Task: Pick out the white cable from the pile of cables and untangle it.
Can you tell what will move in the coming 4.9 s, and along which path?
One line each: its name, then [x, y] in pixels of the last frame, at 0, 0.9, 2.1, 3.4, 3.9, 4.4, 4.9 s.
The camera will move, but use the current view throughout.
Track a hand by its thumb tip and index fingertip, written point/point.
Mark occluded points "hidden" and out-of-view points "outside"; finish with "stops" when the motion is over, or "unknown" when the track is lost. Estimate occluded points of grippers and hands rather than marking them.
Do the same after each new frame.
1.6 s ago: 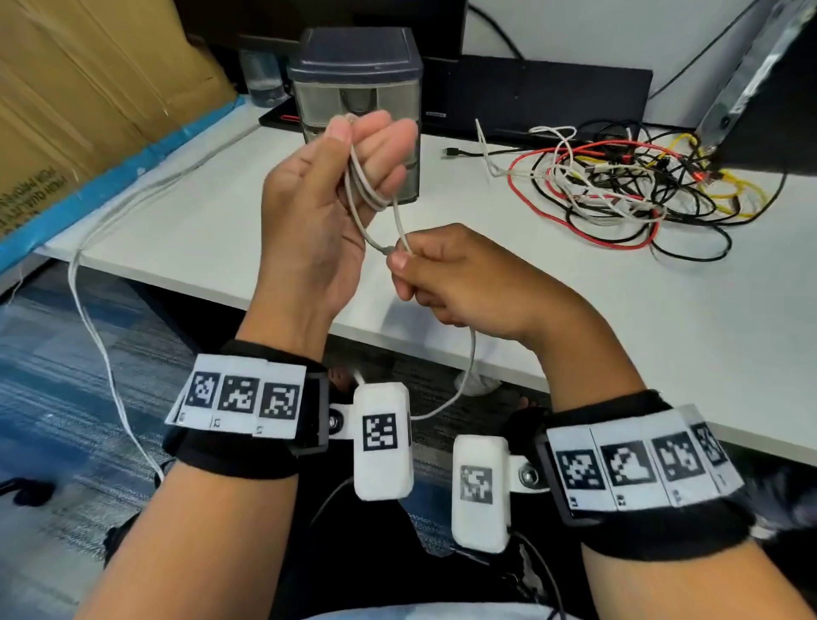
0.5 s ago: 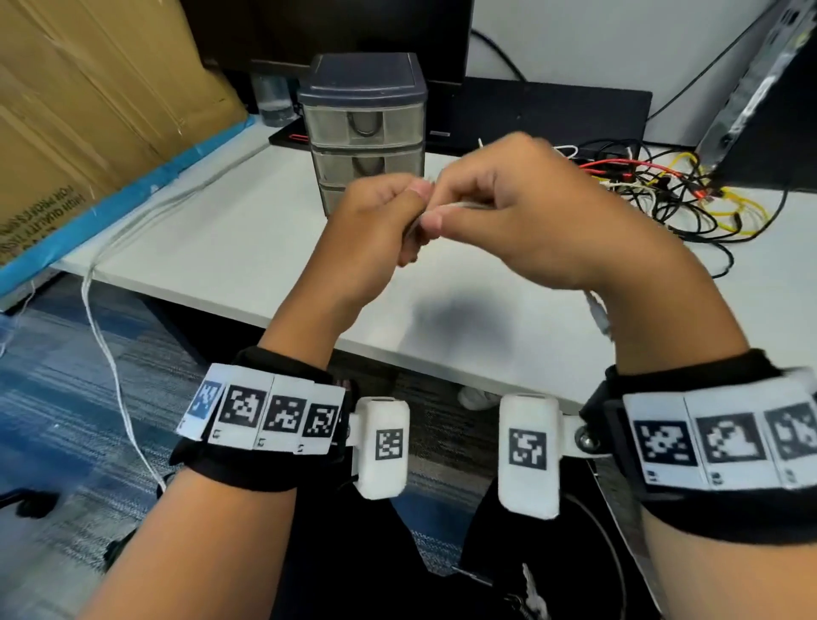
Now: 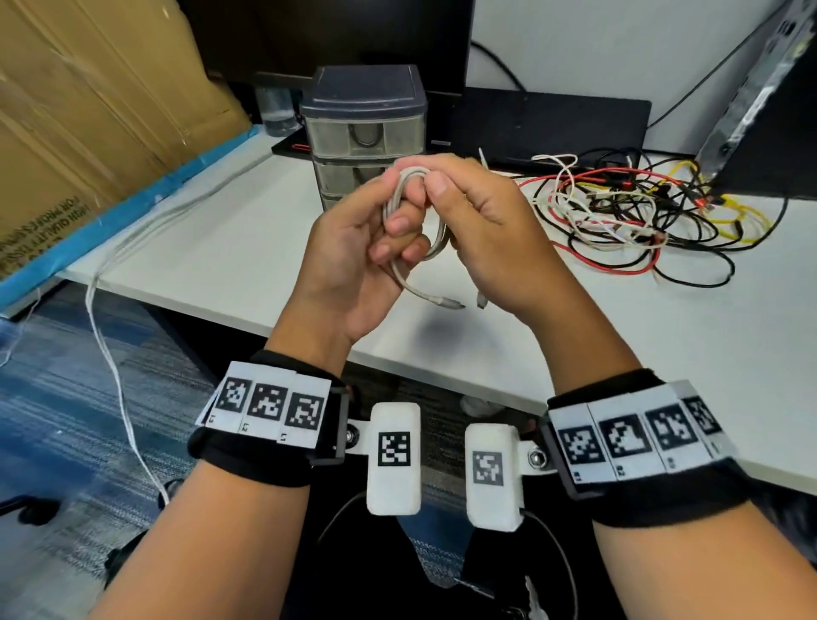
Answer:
light gray-white cable: [416, 217] [426, 239] [441, 244] [439, 239] [413, 210] [451, 222] [447, 226]
left hand: [396, 176]/[423, 198] [408, 198]/[396, 205] [424, 206]/[414, 215] [431, 204]/[443, 195] [392, 168]/[401, 174] [432, 183]/[450, 195] [436, 181]/[448, 188]
right hand: [435, 177]/[397, 173] [466, 232]/[443, 224] [475, 225]/[457, 244] [449, 217]/[443, 228] [471, 261]/[461, 260] [443, 217]/[458, 177] [447, 207]/[437, 157]

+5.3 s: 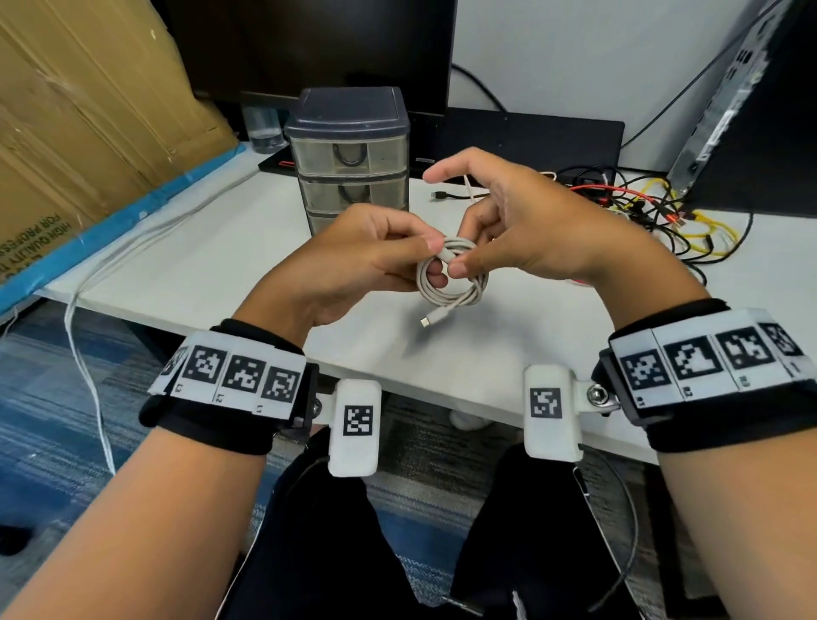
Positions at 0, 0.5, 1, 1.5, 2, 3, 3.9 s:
light gray-white cable: [451, 272] [455, 283] [444, 256] [444, 207] [440, 251] hidden [441, 250]
white USB cable: [570, 225] [570, 225] [570, 225] [570, 225] [570, 225] [601, 217] [623, 108]
left hand: [437, 245]/[441, 255] [446, 275]/[446, 264] [436, 243]/[421, 229] [442, 191]/[422, 184] [430, 235]/[428, 241] [549, 244]/[550, 242] [544, 63]/[561, 78]
right hand: [450, 278]/[425, 186] [458, 294]/[420, 223] [456, 253]/[447, 190] [462, 205]/[470, 202] [456, 254]/[462, 252] [610, 214]/[637, 222] [699, 47]/[673, 48]

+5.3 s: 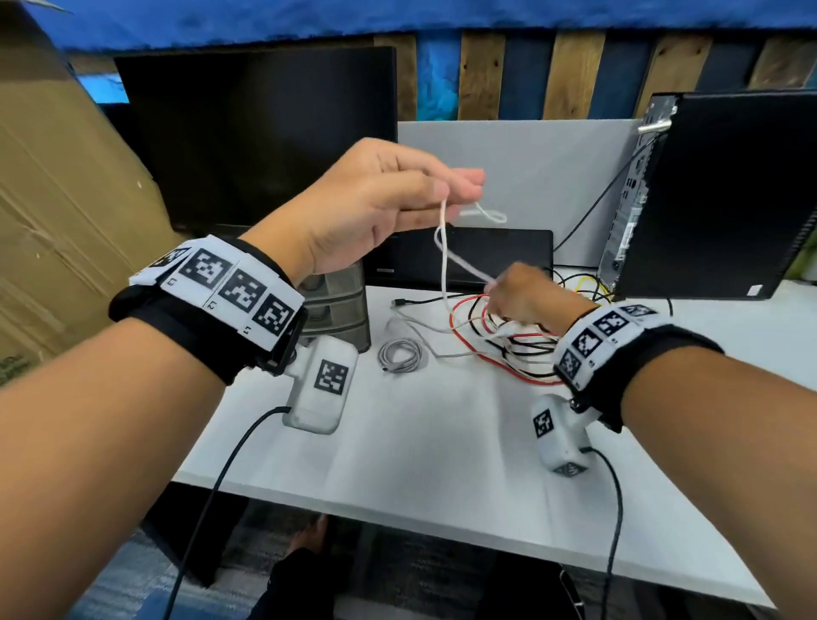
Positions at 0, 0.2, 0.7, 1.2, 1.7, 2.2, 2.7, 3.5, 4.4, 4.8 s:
white USB cable: [453, 253] [507, 182] [449, 185] [389, 361] [345, 499] [341, 413] [362, 336] [370, 424] [369, 440] [338, 396]
left hand: [433, 208]/[471, 197] [415, 216]/[427, 196] [337, 191]/[373, 199] [306, 328]/[341, 330] [311, 391]/[349, 391] [330, 395]/[357, 387] [261, 361]/[314, 344] [362, 406]/[391, 436] [369, 410]/[403, 447] [341, 371]/[371, 363]
right hand: [491, 299]/[496, 305] [555, 155]/[535, 189] [464, 153]/[438, 173] [333, 386]/[327, 420] [392, 521]/[415, 541] [383, 371]/[369, 356] [418, 364]/[419, 400] [391, 398]/[403, 431] [410, 399]/[422, 434] [346, 457]/[353, 508]

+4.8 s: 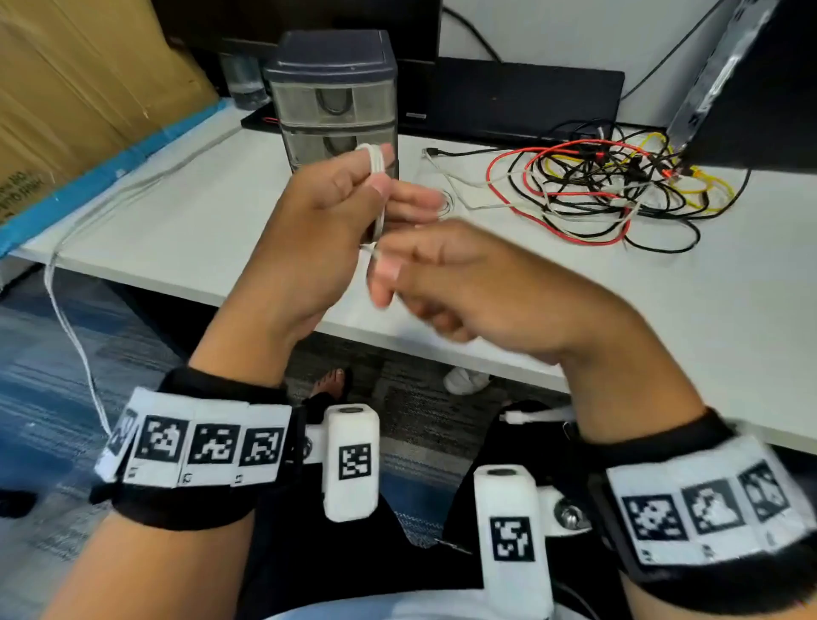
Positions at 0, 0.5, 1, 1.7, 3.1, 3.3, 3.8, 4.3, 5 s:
white USB cable: [377, 205] [348, 134] [424, 210] [393, 242] [410, 225] [408, 224] [400, 214] [380, 204] [412, 209]
left hand: [378, 181]/[414, 173] [329, 87]/[377, 71] [414, 167]/[457, 221] [380, 208]/[394, 204] [401, 193]/[413, 193] [401, 191]/[413, 191] [380, 182]/[396, 174] [358, 171]/[372, 164] [401, 178]/[416, 178]
right hand: [385, 265]/[392, 310] [421, 223]/[437, 266] [436, 119]/[457, 147] [403, 203]/[415, 246] [434, 208]/[399, 214] [424, 219]/[402, 222] [407, 251]/[391, 227] [414, 235]/[419, 238] [395, 213]/[433, 160]

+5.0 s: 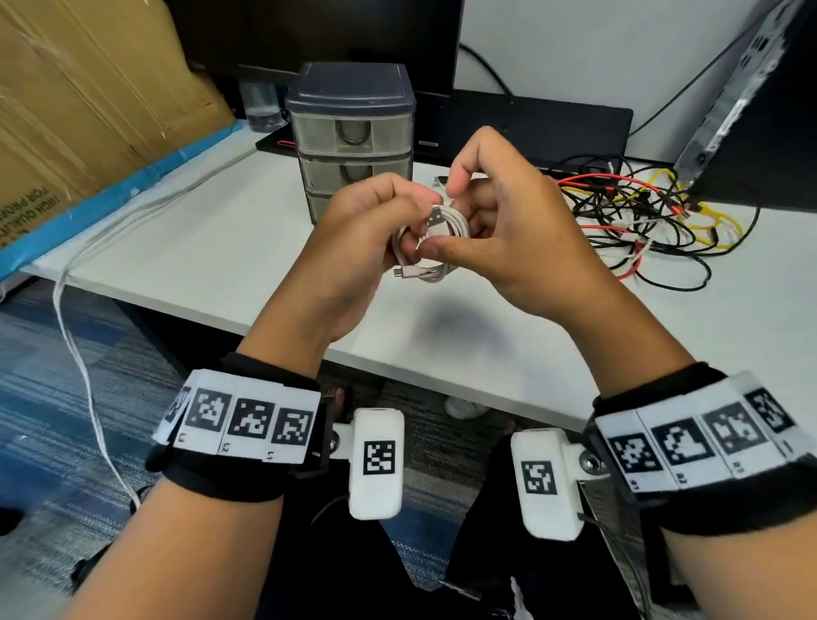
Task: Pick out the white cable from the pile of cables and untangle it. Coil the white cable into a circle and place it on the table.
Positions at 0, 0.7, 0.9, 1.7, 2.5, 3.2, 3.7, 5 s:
white USB cable: [431, 245] [445, 257] [446, 261] [428, 244] [432, 272] [425, 273] stops
off-white USB cable: [619, 251] [619, 251] [619, 251] [619, 251] [619, 251] [506, 209] [575, 230] hidden
left hand: [421, 213]/[436, 214] [433, 242]/[434, 225] [434, 243]/[438, 229] [415, 234]/[407, 219] [421, 266]/[417, 254] [481, 178]/[484, 185] [513, 252]/[513, 243] outside
right hand: [415, 248]/[455, 198] [433, 270]/[448, 211] [435, 271]/[448, 221] [449, 246]/[446, 214] [457, 272]/[457, 268] [525, 219]/[527, 224] [578, 264]/[580, 254] [497, 121]/[498, 87]

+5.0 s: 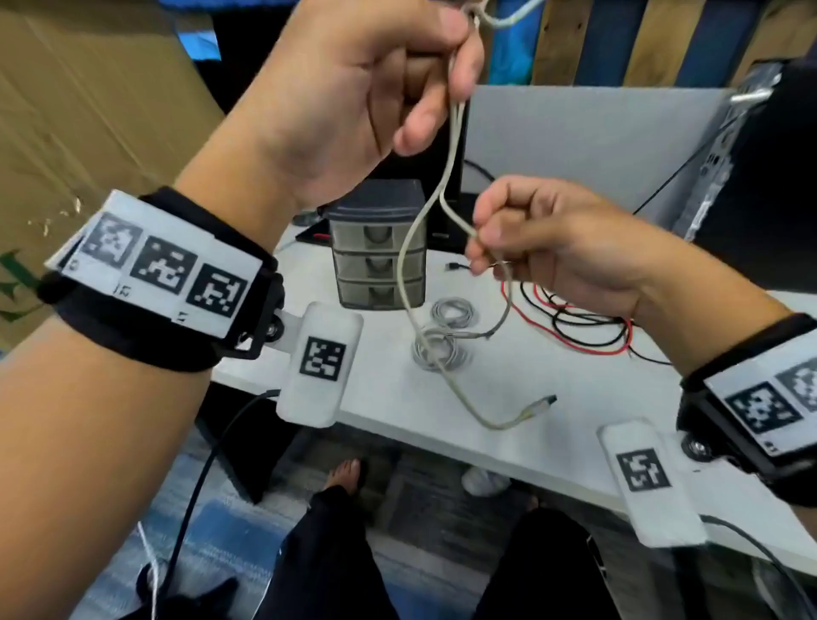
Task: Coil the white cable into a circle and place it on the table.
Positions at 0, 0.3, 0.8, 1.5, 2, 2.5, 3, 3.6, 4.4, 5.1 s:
off-white USB cable: [440, 198] [458, 275] [392, 311] [424, 280] [417, 238] [378, 337] [410, 299] [433, 319] [405, 268] [417, 326]
left hand: [451, 40]/[464, 59] [391, 254]/[408, 241] [368, 287]/[379, 281] [385, 285]/[394, 313] [352, 232]/[360, 271] [378, 239]/[412, 251] [398, 272]/[440, 271] [420, 297]/[466, 305] [392, 238]/[435, 227] [428, 295]/[460, 313]
right hand: [482, 243]/[480, 224] [441, 454]/[434, 443] [411, 433]/[381, 429] [460, 253]/[458, 272] [477, 237]/[466, 267] [383, 371]/[393, 389] [449, 300]/[452, 338] [464, 281]/[470, 323] [463, 287]/[471, 325] [478, 237]/[500, 260]

